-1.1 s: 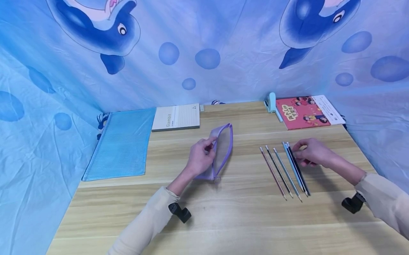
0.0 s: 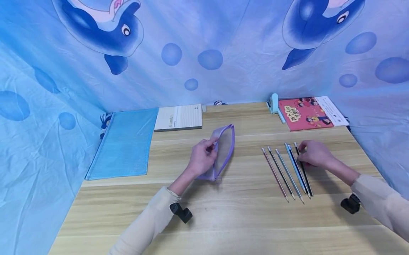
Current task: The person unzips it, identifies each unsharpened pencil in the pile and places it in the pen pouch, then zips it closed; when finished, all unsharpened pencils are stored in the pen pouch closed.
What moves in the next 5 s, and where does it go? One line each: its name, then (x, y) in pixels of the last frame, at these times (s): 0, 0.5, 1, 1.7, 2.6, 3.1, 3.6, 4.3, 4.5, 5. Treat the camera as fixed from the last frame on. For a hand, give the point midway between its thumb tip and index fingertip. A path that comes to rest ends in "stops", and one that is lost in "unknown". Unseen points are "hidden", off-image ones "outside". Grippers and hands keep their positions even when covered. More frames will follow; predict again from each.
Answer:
black unsharpened pencil: (304, 169) (305, 170) (302, 161) (270, 152) (235, 144) (227, 145) (225, 150) (221, 150) hidden hidden
right hand: (297, 156) (297, 156) (294, 145) (270, 136) (240, 129) (231, 129) (227, 138) (225, 142) (224, 141) (237, 134)

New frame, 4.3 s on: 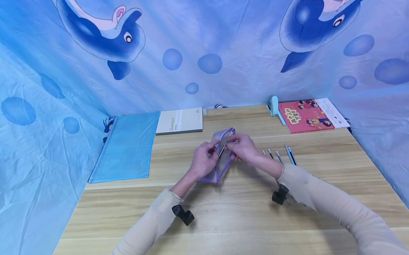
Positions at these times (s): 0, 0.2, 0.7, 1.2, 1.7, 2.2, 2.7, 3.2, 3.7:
purple mesh pen pouch: (220, 157) (220, 156) (223, 155) (221, 150) (221, 148) (224, 148) (222, 149) (220, 148) (216, 145)
left hand: (214, 148) (213, 148) (214, 149) (203, 148) (192, 157) (192, 157) (192, 153) (191, 150) (185, 148)
right hand: (225, 144) (224, 143) (237, 136) (240, 140) (243, 137) (195, 150) (187, 151) (207, 144) (246, 134)

